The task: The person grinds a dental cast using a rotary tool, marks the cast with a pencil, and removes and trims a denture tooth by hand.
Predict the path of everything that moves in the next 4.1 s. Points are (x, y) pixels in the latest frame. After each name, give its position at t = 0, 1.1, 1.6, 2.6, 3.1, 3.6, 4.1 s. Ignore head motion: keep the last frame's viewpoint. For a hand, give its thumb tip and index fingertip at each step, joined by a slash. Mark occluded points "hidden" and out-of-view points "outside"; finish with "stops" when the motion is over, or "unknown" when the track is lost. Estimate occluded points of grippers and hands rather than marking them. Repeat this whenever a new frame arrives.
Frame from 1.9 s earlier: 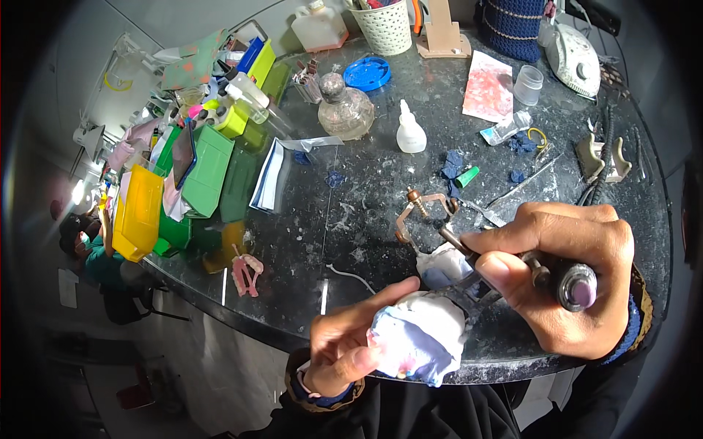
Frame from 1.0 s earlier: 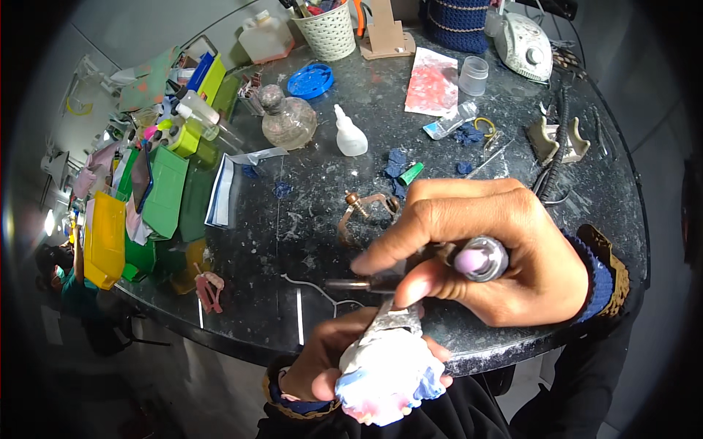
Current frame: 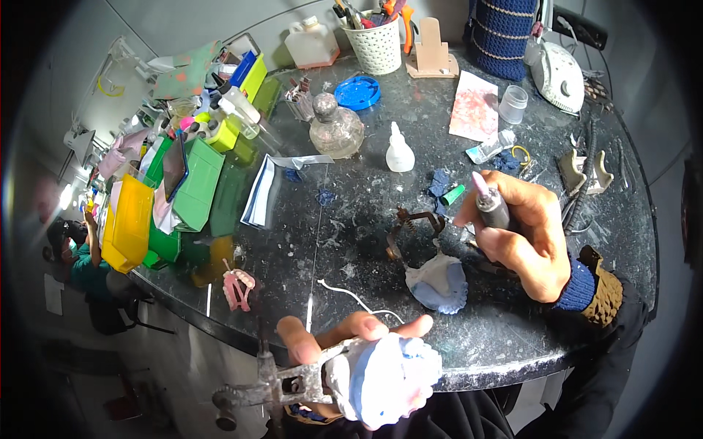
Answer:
blue and white dental cast on metal articulator arm: (376, 380) (387, 358) (385, 353) (389, 360) (398, 363) (396, 363) (389, 372)
rotary handpiece with pink bur: (493, 211) (505, 277) (502, 271) (511, 261) (512, 260) (514, 260) (518, 261)
left hand: (289, 354)/(351, 321) (302, 348)/(372, 297) (326, 331)/(375, 287) (359, 380)/(349, 360) (384, 391)/(367, 387) (390, 389)/(369, 387) (383, 397)/(346, 373)
right hand: (492, 237)/(470, 219) (442, 317)/(486, 290) (445, 315)/(482, 292) (450, 306)/(473, 293) (456, 303)/(474, 296) (456, 301)/(475, 297) (438, 333)/(476, 294)

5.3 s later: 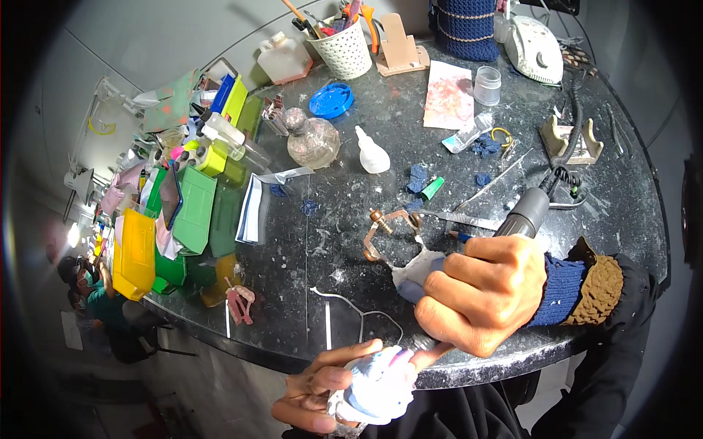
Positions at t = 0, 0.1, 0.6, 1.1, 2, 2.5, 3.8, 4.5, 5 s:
blue and white dental cast on metal articulator arm: (376, 386) (377, 387) (378, 386) (354, 370) (379, 348) (402, 349) (398, 371) (388, 392) (396, 395)
rotary handpiece with pink bur: (494, 258) (497, 260) (499, 258) (483, 265) (460, 292) (474, 318) (472, 351) (443, 382) (454, 394)
left hand: (388, 406)/(289, 389) (395, 404)/(296, 392) (384, 414)/(335, 402) (358, 410)/(307, 382) (410, 366)/(330, 356) (383, 355)/(395, 281) (382, 406)/(418, 319) (358, 427)/(413, 380) (365, 423)/(418, 395)
right hand: (417, 342)/(452, 299) (418, 337)/(454, 298) (441, 317)/(458, 307) (428, 294)/(454, 283) (412, 343)/(396, 305) (427, 346)/(410, 306) (425, 359)/(397, 331) (416, 418)/(376, 356) (422, 420)/(384, 361)

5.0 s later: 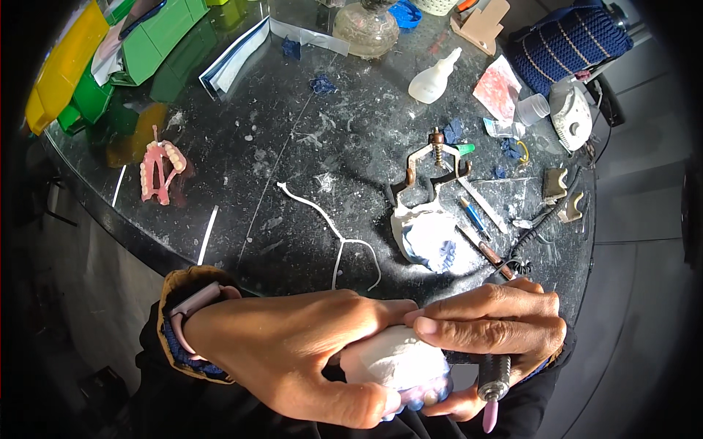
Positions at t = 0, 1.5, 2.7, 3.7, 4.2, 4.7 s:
blue and white dental cast on metal articulator arm: (398, 368) (386, 371) (383, 372) (406, 334) (402, 322) (376, 331)
rotary handpiece with pink bur: (494, 371) (460, 393) (474, 383) (524, 352) (525, 337) (535, 299)
left hand: (363, 406)/(404, 368) (351, 401)/(413, 350) (387, 416)/(397, 315) (390, 379)/(399, 262) (400, 365)/(336, 206) (406, 389)/(335, 250)
right hand: (416, 399)/(416, 324) (416, 382)/(419, 361) (415, 378)/(427, 344) (445, 356)/(452, 306) (446, 323)/(451, 282) (430, 336)/(480, 196)

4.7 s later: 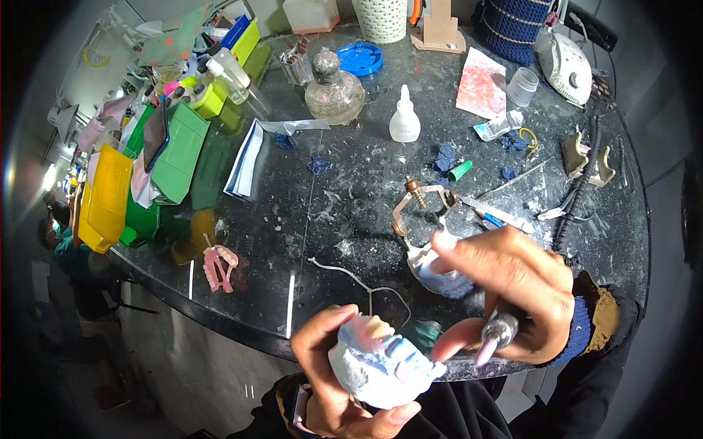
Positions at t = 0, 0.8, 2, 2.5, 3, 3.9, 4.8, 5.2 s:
blue and white dental cast on metal articulator arm: (382, 362) (380, 356) (411, 330) (413, 342) (422, 350) (446, 362) (458, 372) (454, 372)
rotary handpiece with pink bur: (502, 326) (583, 232) (600, 151) stops
short blue pencil: (492, 219) (492, 219) hidden hidden (593, 263) (528, 308) (532, 346) (527, 351)
left hand: (418, 408)/(342, 306) (403, 399)/(322, 285) (443, 369)/(378, 273) (456, 380)/(364, 281) (463, 365)/(426, 324) (467, 365)/(366, 376) (438, 412)/(424, 335) (440, 418)/(428, 339)
right hand: (429, 363)/(441, 236) (569, 322)/(633, 117) (520, 241)/(502, 226) (518, 235)/(507, 223) (550, 283)/(556, 272) (486, 376)/(505, 329) (474, 404)/(517, 370) (469, 405)/(512, 373)

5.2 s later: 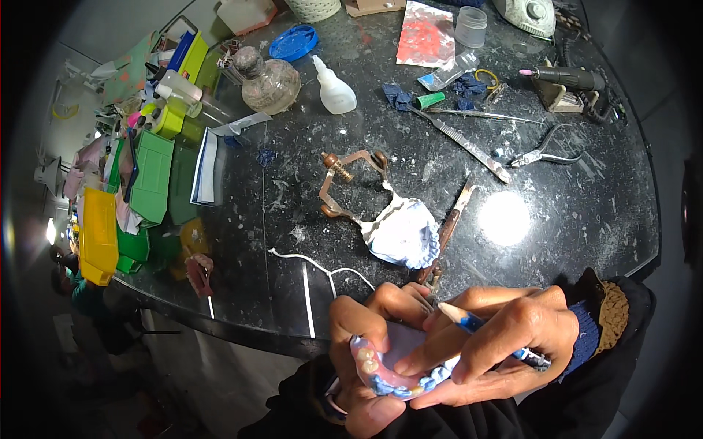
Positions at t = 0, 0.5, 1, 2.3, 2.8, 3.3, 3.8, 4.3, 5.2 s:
blue and white dental cast on metal articulator arm: (401, 362) (404, 363) (407, 356) (404, 367) (391, 354) (374, 344) (380, 336) (388, 337) (400, 338)
short blue pencil: (494, 335) (500, 329) (508, 345) (577, 343) (567, 326) (448, 382) (436, 375) (452, 393) (462, 389)
left hand: (379, 416)/(377, 323) (389, 403)/(382, 332) (413, 401)/(367, 273) (432, 378)/(381, 342) (430, 371)/(368, 313) (411, 327)/(319, 324) (412, 344)/(325, 315) (435, 386)/(343, 289) (414, 424)/(375, 293)
right hand: (428, 399)/(472, 364) (428, 407)/(470, 355) (442, 403)/(481, 381) (456, 370)/(528, 372) (457, 375)/(516, 367) (465, 394)/(455, 391) (467, 374)/(452, 379) (483, 388)/(475, 399) (479, 392)/(480, 406)

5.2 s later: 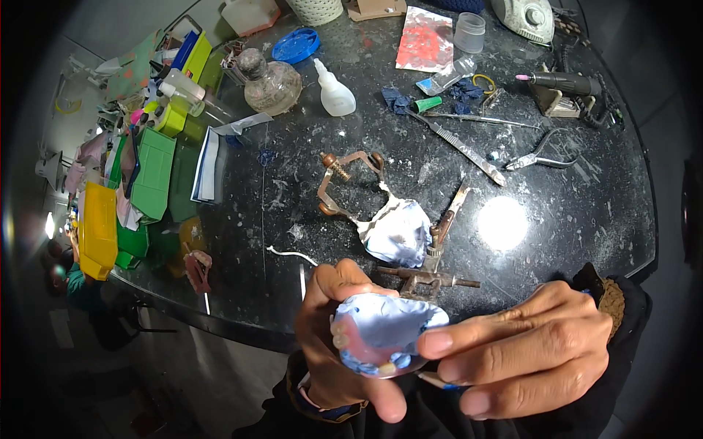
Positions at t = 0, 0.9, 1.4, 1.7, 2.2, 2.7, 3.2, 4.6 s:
blue and white dental cast on metal articulator arm: (388, 333) (383, 332) (380, 333) (394, 355) (386, 356) (385, 356) (389, 351) (254, 293)
short blue pencil: (448, 383) (448, 382) (432, 358) (504, 338) (472, 347) (473, 354) (480, 352) hidden
small blue dental cast: hidden hidden hidden hidden hidden (103, 335) (103, 335) (132, 307)
left hand: (404, 419)/(364, 290) (361, 436)/(348, 290) (331, 371)/(400, 285) (309, 364)/(397, 330) (302, 407)/(381, 330) (316, 415)/(376, 330) (316, 415)/(375, 334) (259, 300)/(223, 294)
right hand: (466, 386)/(466, 399) (461, 385)/(465, 396) (446, 377)/(437, 379) (460, 373)/(467, 345) (436, 374)/(443, 353) (433, 376)/(440, 356) (435, 380)/(445, 358) (240, 251)/(206, 228)

